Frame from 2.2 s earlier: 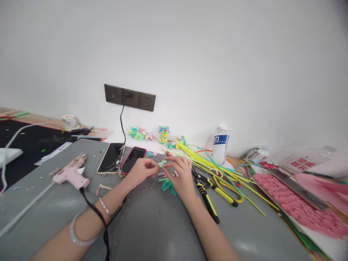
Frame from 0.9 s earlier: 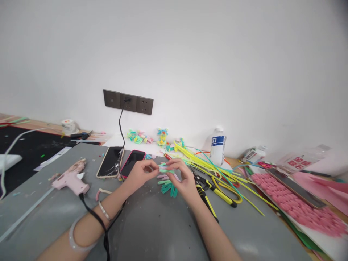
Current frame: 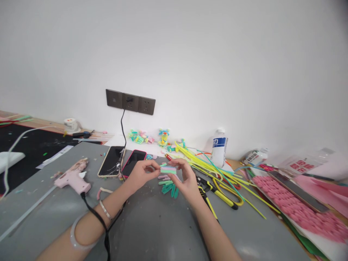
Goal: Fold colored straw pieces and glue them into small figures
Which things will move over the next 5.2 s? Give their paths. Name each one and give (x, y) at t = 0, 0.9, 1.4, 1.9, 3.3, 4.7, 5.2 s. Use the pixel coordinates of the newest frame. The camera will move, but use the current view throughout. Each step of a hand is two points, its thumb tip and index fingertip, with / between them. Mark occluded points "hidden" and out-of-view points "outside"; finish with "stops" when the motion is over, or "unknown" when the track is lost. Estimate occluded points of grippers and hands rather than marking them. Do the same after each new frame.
right hand: (169, 172)/(172, 163) (173, 167)/(171, 164) (171, 169)/(169, 169) (171, 170)/(170, 170) (169, 174)/(168, 173) stops

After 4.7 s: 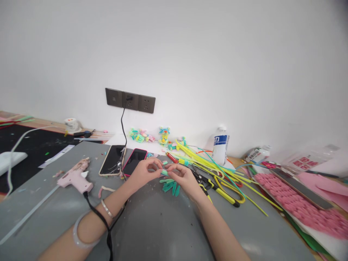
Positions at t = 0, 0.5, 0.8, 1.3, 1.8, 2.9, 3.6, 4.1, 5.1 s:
left hand: (164, 170)/(160, 172) (163, 171)/(161, 172) (161, 169)/(161, 169) (160, 168)/(161, 168) (160, 169)/(161, 170) (163, 170)/(165, 164) (164, 172)/(164, 168) stops
right hand: (167, 172)/(168, 172) (167, 172)/(168, 172) (168, 170)/(169, 167) (169, 171)/(172, 158) (169, 171)/(170, 161) (170, 169)/(172, 165) (168, 172)/(169, 168) stops

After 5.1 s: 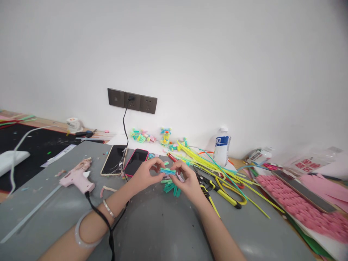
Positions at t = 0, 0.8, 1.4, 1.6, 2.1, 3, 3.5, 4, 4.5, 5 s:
mint and blue folded straw bundle: (168, 171) (170, 171) (168, 169) (168, 170) (168, 167) (167, 163) (166, 163) (163, 159) (159, 151) (161, 156)
pink hot glue gun: (78, 178) (78, 178) (78, 178) (78, 178) (78, 178) (78, 178) (73, 176) (71, 165) (179, 156) (182, 173)
left hand: (164, 174)/(164, 170) (169, 176)/(168, 167) (167, 174)/(166, 167) (167, 172)/(166, 167) (164, 170)/(164, 165) (161, 167)/(161, 164) (160, 166)/(160, 164) (156, 162)/(157, 160) (153, 155)/(153, 153) (155, 160)/(156, 157)
right hand: (171, 174)/(172, 171) (173, 173)/(174, 171) (173, 172)/(172, 168) (173, 172)/(172, 169) (174, 171)/(172, 166) (184, 165)/(184, 159) (71, 188)/(80, 170) (71, 180)/(81, 164) (181, 164)/(170, 162) (185, 178)/(173, 179)

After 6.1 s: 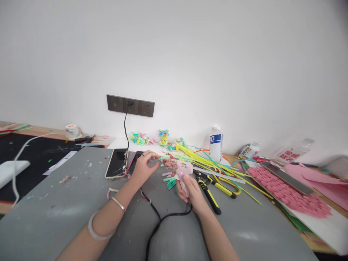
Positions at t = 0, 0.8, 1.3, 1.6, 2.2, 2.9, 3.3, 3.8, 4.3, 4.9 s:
pink hot glue gun: (181, 170) (183, 169) (184, 168) (185, 168) (186, 169) (184, 168) (186, 168) (183, 170) (186, 168) (193, 164)
right hand: (183, 175)/(175, 181) (184, 174)/(175, 178) (186, 174)/(176, 177) (186, 173)/(177, 177) (187, 173)/(177, 176) (185, 174)/(177, 178) (187, 172)/(179, 177) (184, 175)/(176, 180) (186, 173)/(178, 179) (195, 168)/(183, 168)

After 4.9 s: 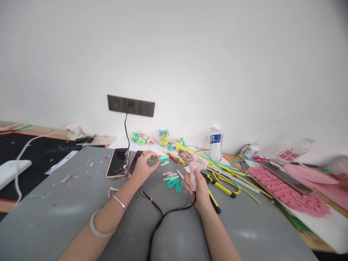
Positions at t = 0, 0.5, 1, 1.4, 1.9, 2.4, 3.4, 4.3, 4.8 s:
mint and blue folded straw bundle: (164, 158) (165, 160) (164, 159) (164, 157) (168, 162) (169, 164) (166, 160) (169, 167) (171, 174)
pink hot glue gun: (193, 164) (95, 159) (82, 180) (88, 181) stops
teal folded straw piece: hidden hidden hidden hidden hidden (175, 186) (173, 176) (180, 163) (175, 169)
left hand: (158, 161)/(159, 159) (160, 161)/(160, 160) (159, 161)/(159, 160) (159, 161)/(158, 159) (161, 164)/(160, 163) (162, 166)/(162, 165) (160, 161)/(159, 161) (164, 168)/(164, 168) (167, 173)/(166, 173)
right hand: (196, 168)/(183, 168) (92, 169)/(106, 150) (90, 187)/(89, 169) (147, 169)/(146, 169) (177, 171)/(176, 173) (174, 188)/(172, 187) (174, 175)/(173, 176) (181, 163)/(182, 167) (175, 168)/(177, 173)

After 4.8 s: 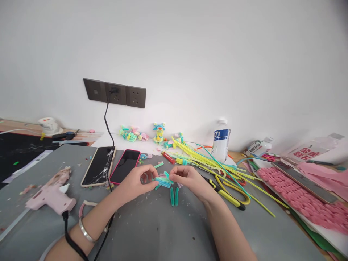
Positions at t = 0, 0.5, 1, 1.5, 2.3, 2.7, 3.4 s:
mint and blue folded straw bundle: (163, 182) (164, 183) (163, 183) (163, 182) (161, 169) stops
teal folded straw piece: (168, 177) (164, 178) (162, 179) (161, 179) (160, 171) stops
left hand: (158, 181)/(157, 181) (158, 181)/(157, 181) (158, 182)/(157, 182) (158, 181)/(156, 180) (152, 171)/(151, 170) stops
right hand: (167, 176)/(170, 181) (165, 177)/(170, 181) (164, 179)/(168, 182) (164, 178)/(167, 180) (162, 176)/(163, 162) (164, 173)/(165, 160) (163, 173)/(163, 166)

